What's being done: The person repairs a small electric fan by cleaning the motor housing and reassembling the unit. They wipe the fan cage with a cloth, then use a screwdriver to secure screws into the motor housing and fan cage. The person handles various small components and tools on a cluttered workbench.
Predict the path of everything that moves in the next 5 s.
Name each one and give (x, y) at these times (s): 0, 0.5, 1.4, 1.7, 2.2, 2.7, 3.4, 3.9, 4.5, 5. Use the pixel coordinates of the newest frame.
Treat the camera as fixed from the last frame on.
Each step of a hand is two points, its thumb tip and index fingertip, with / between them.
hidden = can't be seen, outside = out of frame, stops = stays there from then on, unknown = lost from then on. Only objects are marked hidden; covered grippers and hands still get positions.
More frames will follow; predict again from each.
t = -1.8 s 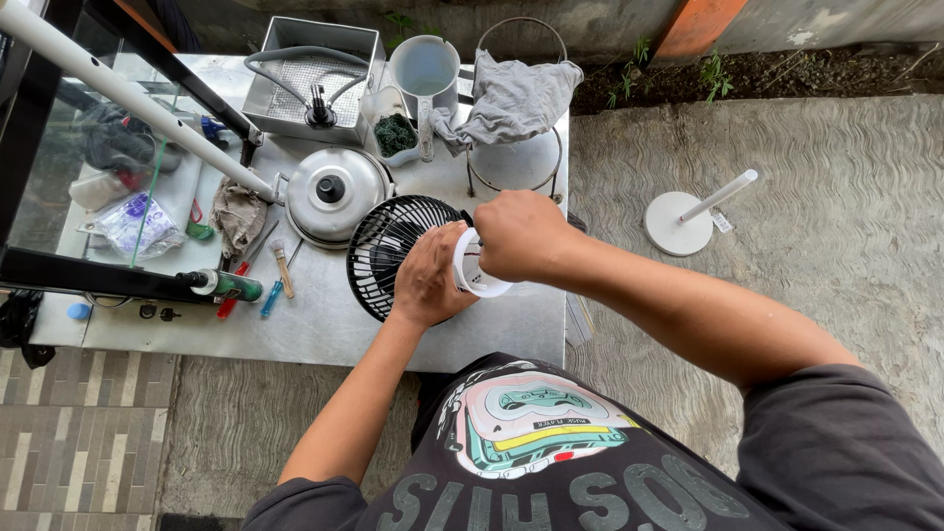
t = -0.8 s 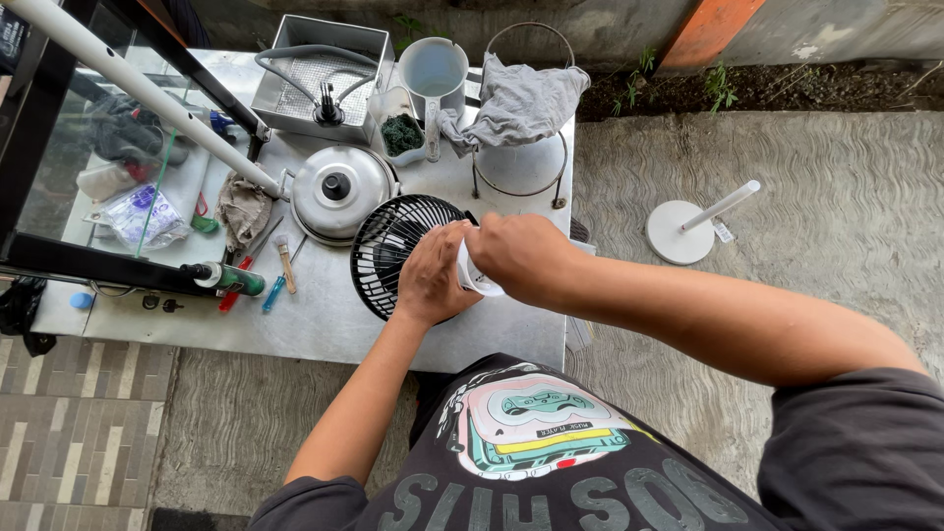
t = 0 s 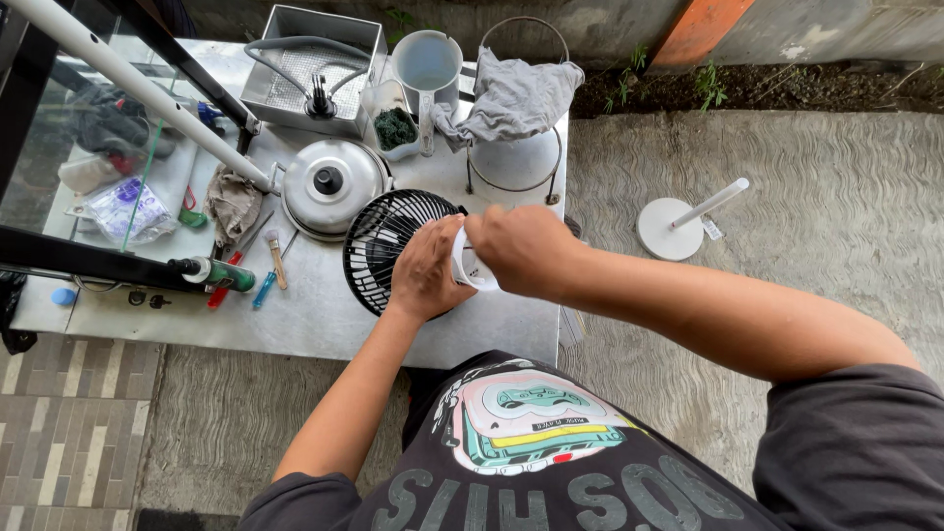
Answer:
small fan with black cage and white housing: (429, 254) (431, 260) (433, 255) (410, 253) (392, 244) (393, 236) (390, 249) stops
screwdriver with dark blue handle: hidden hidden (513, 224) (518, 198) (482, 221) (478, 221) hidden hidden (460, 256) (460, 256)
left hand: (474, 284)/(460, 220) (484, 284)/(464, 225) (474, 273)/(445, 224) (449, 266)/(398, 214) (427, 249)/(354, 206) (417, 250)/(346, 212) (402, 254)/(329, 209) (379, 258)/(310, 211) (190, 283)/(182, 291) (86, 313)/(79, 317)
right hand: (494, 257)/(493, 241) (499, 261)/(506, 258) (528, 235)/(523, 218) (541, 217)/(531, 207) (499, 239)/(497, 216) (490, 234)/(489, 212) (448, 207)/(446, 181) (448, 189)/(435, 154) (255, 240)/(246, 232) (169, 263)/(167, 258)

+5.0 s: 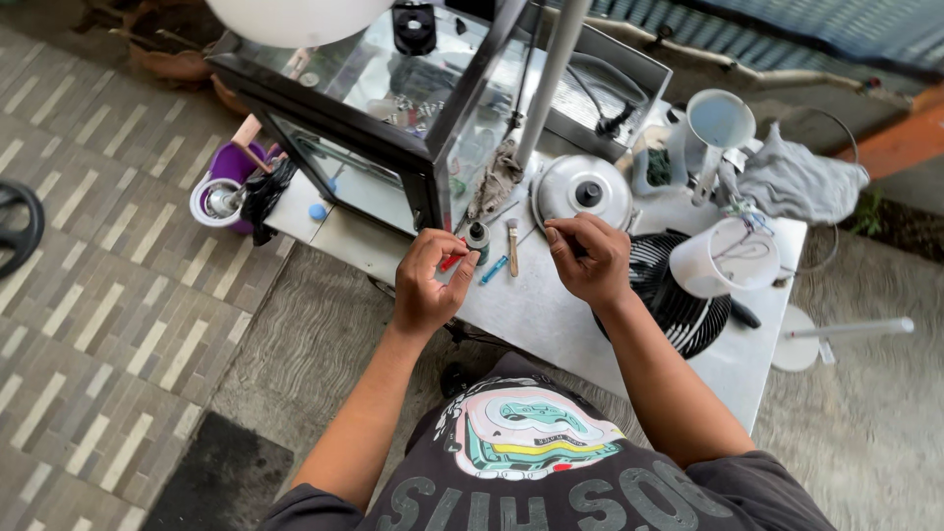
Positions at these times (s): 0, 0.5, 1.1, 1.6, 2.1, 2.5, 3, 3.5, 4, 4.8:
small metal screw: hidden hidden hidden hidden hidden (407, 115) (422, 100) (496, 194) (620, 331) (732, 361)
left hand: (475, 252)/(461, 253) (446, 235)/(434, 228) (394, 134)/(402, 111) (384, 129)/(398, 109) (381, 137)/(392, 116) (369, 137)/(370, 132) (359, 143)/(361, 136) (448, 229)/(443, 218) (600, 334)/(615, 324) (733, 357)/(742, 353)
right hand: (551, 232)/(552, 227) (520, 189)/(520, 182) (445, 126)/(431, 105) (433, 132)/(425, 111) (425, 129)/(417, 113) (413, 129)/(415, 124) (417, 105)/(424, 99) (497, 203)/(504, 198) (616, 338)/(629, 337) (741, 371)/(743, 368)

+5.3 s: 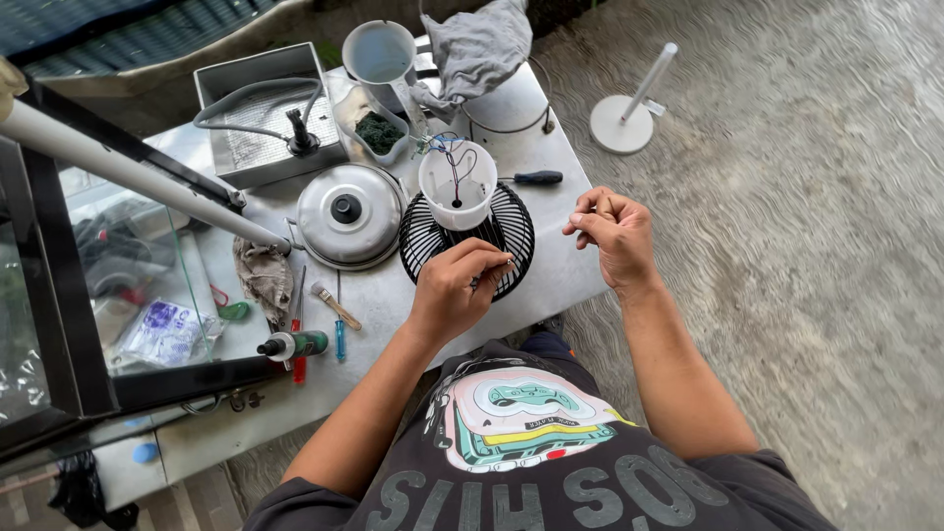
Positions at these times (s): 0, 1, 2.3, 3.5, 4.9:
small fan with black cage and white housing: (463, 217) (463, 217) (463, 217) (479, 214) (481, 237)
screwdriver with dark blue handle: (524, 178) (507, 172) (555, 202) (593, 168) (583, 193)
small metal screw: (512, 265) (546, 201) (494, 262) hidden hidden
left hand: (508, 266)/(508, 259) (547, 205)/(542, 202) (489, 269)/(485, 269) (504, 220)/(429, 145) (539, 259)/(495, 195)
right hand: (575, 215)/(607, 232) (524, 178)/(522, 166) (574, 169)/(562, 173) (622, 149)/(606, 147) (584, 186)/(583, 179)

